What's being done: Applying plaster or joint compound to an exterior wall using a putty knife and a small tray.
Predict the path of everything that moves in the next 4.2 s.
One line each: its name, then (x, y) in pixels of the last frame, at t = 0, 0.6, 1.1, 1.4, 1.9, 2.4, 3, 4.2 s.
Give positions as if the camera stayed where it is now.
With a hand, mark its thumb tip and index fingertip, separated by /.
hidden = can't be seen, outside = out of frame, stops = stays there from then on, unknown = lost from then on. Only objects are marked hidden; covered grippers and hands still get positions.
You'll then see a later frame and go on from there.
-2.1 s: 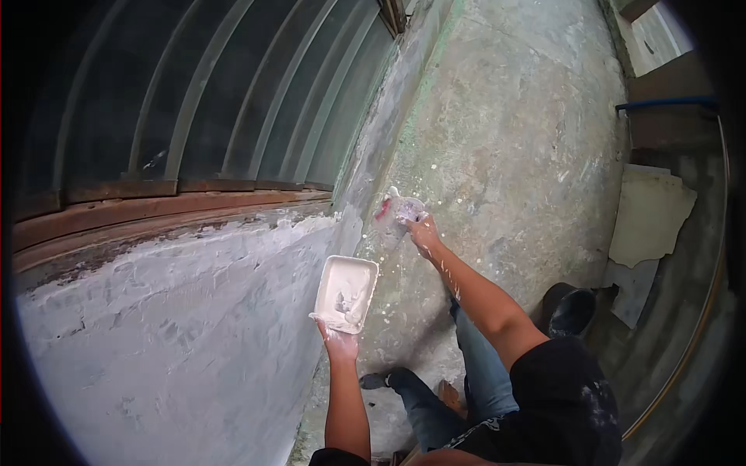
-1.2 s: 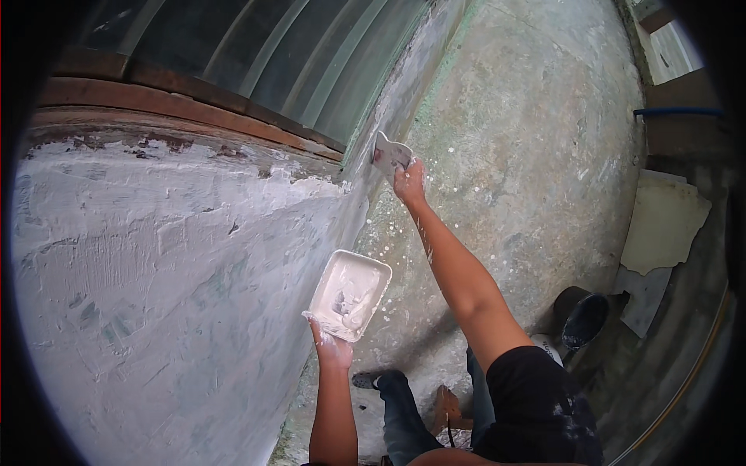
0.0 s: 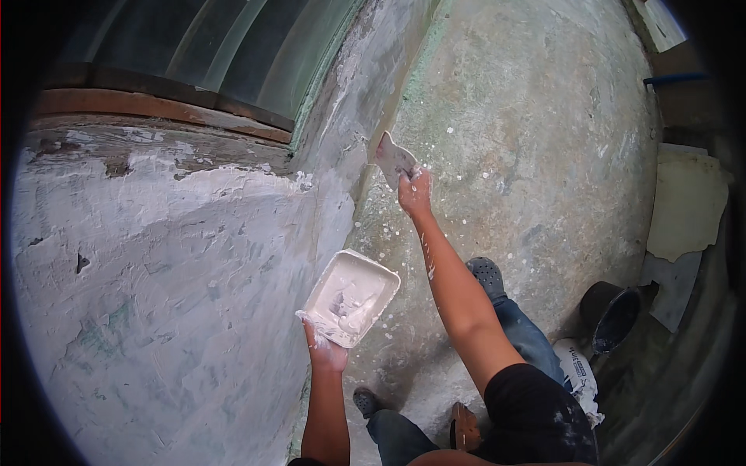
white rectangular plastic tray: (351, 298) (343, 310) (337, 319) (346, 312) (341, 303) (350, 279) (355, 287) hidden
flat plaster-covered putty scraper: (395, 160) (365, 211) (350, 228) (379, 174) (385, 197) (360, 214) (370, 189) hidden
right hand: (403, 176)/(403, 170) (371, 225)/(369, 215) (357, 248)/(353, 235) (387, 193)/(388, 187) (388, 212)/(385, 204) (371, 225)/(367, 219) (379, 205)/(378, 195) unknown

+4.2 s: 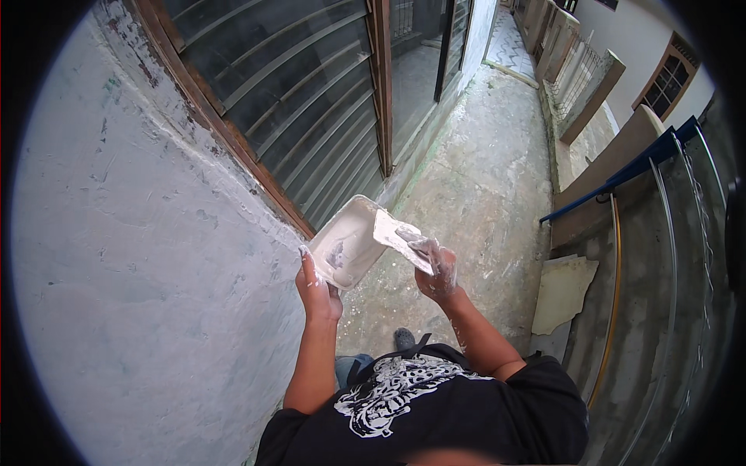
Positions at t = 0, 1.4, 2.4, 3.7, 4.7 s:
white rectangular plastic tray: (349, 241) (380, 236) (390, 242) (376, 236) (398, 227)
flat plaster-covered putty scraper: (400, 239) (476, 184) (440, 193) (422, 199) (410, 245)
left hand: (304, 252)/(324, 245) (325, 235)/(347, 230) (333, 236)/(353, 230) (329, 234)/(344, 232) (355, 223)/(377, 224)
right hand: (416, 258)/(414, 245) (506, 166)/(475, 157) (450, 182)/(431, 178) (445, 203)/(432, 187) (415, 264)/(394, 253)

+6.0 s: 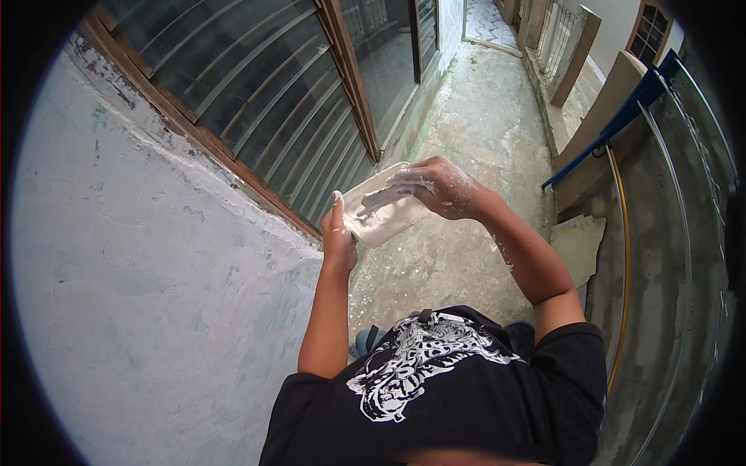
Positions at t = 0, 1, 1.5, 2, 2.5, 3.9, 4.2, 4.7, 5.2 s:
white rectangular plastic tray: (384, 207) (371, 201) (373, 213) (369, 207) (371, 216) (405, 225) (396, 228) (385, 200) (387, 184)
flat plaster-covered putty scraper: (390, 193) (384, 209) (399, 160) (380, 206) (386, 203) (472, 187) (453, 190) (435, 162) (425, 157)
left hand: (339, 195)/(362, 195) (328, 200)/(349, 197) (324, 207)/(345, 203) (328, 205)/(346, 204) (326, 210)/(342, 209) (363, 220)/(377, 218) (353, 228)/(366, 225) (355, 209)/(367, 206) (369, 184)/(377, 187)
right hand: (411, 189)/(392, 182) (396, 217)/(377, 207) (417, 155)/(410, 142) (391, 219)/(373, 209) (406, 201)/(396, 191) (490, 185)/(485, 176) (468, 188)/(462, 182) (448, 163)/(447, 159) (426, 159)/(427, 159)

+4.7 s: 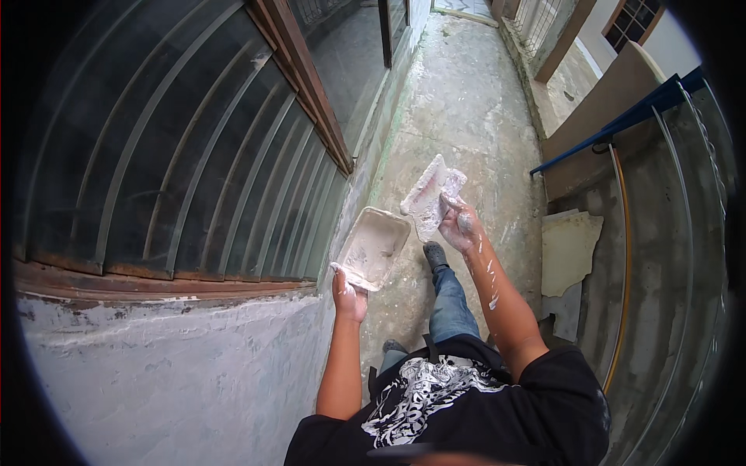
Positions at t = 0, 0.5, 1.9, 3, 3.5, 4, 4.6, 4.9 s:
white rectangular plastic tray: (373, 248) (368, 204) (365, 203) (366, 206) (372, 214) (367, 222) (364, 227) (370, 217)
flat plaster-covered putty scraper: (431, 196) (407, 162) (374, 189) (364, 192) (377, 165) (378, 179) (373, 207) (422, 164)
left hand: (339, 266)/(351, 256) (347, 211)/(357, 209) (345, 202)/(352, 205) (348, 203)/(353, 205) (351, 215)/(357, 215) (347, 225)/(354, 224) (341, 231)/(350, 232) (336, 228)/(348, 223)
right hand: (448, 197)/(445, 191) (409, 164)/(410, 162) (383, 193)/(378, 189) (366, 199)/(366, 195) (380, 175)/(379, 170) (384, 186)/(381, 182) (380, 211)/(374, 206) (431, 166)/(429, 157)

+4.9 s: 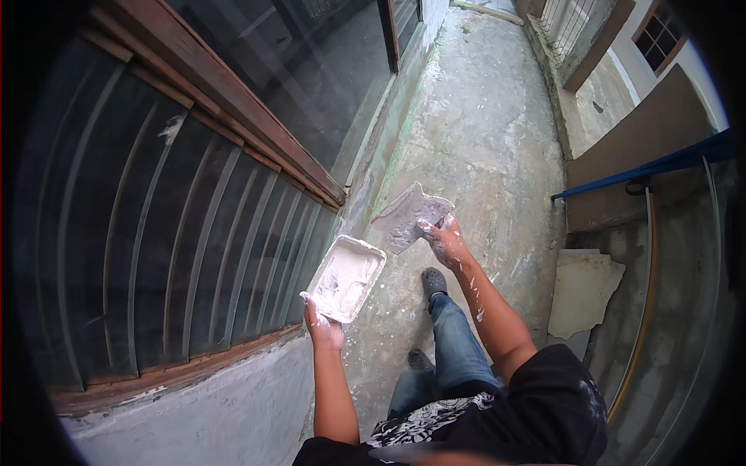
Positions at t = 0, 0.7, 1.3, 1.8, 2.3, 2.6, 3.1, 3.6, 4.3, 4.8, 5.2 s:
white rectangular plastic tray: (346, 278) (327, 374) (341, 404) (337, 426) (344, 438) (355, 439) (365, 440) (332, 437) (335, 423) (322, 405) (336, 400)
flat plaster-covered putty scraper: (411, 217) (432, 362) (418, 386) (500, 446) (494, 460) outside (459, 435) (464, 439) (355, 403) (366, 382) (380, 392)
left hand: (304, 295)/(322, 283) (266, 393)/(292, 370) (276, 423)/(301, 396) (273, 449)/(293, 413) (273, 461)/(285, 424) (279, 459)/(303, 426) (293, 449)/(317, 440) (272, 446)/(291, 427) (275, 428)/(298, 409) (263, 415)/(287, 397) (275, 406)/(301, 393)
right hand: (422, 222)/(422, 207) (452, 379)/(446, 365) (454, 392)/(428, 397) (530, 452)/(533, 433) (529, 458)/(542, 450) outside (467, 429)/(473, 432) (492, 438)/(464, 437) (343, 418)/(330, 416) (364, 388)/(347, 376) (372, 396)/(358, 372)

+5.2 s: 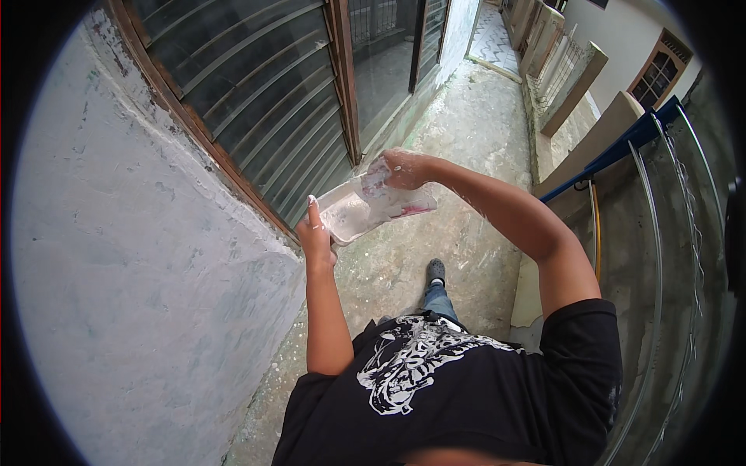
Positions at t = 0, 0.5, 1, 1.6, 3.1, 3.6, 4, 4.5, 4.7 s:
white rectangular plastic tray: (357, 209) (342, 208) (329, 215) (349, 225) hidden (338, 235) (345, 237) (340, 238) (338, 238)
flat plaster-covered putty scraper: (394, 192) (399, 209) (406, 212) (386, 204) (359, 214) (348, 216) (372, 192) (345, 228) (364, 216)
left hand: (310, 201)/(328, 206) (300, 212)/(316, 209) (298, 220)/(310, 218) (331, 225)/(341, 224) unknown
right hand: (391, 186)/(383, 175) (404, 190)/(397, 185) (413, 202)/(407, 197) (390, 202)/(389, 201) (362, 218)/(362, 215) (352, 223)/(352, 220) (372, 198)/(372, 197) (352, 231)/(350, 229) (362, 221)/(362, 222)

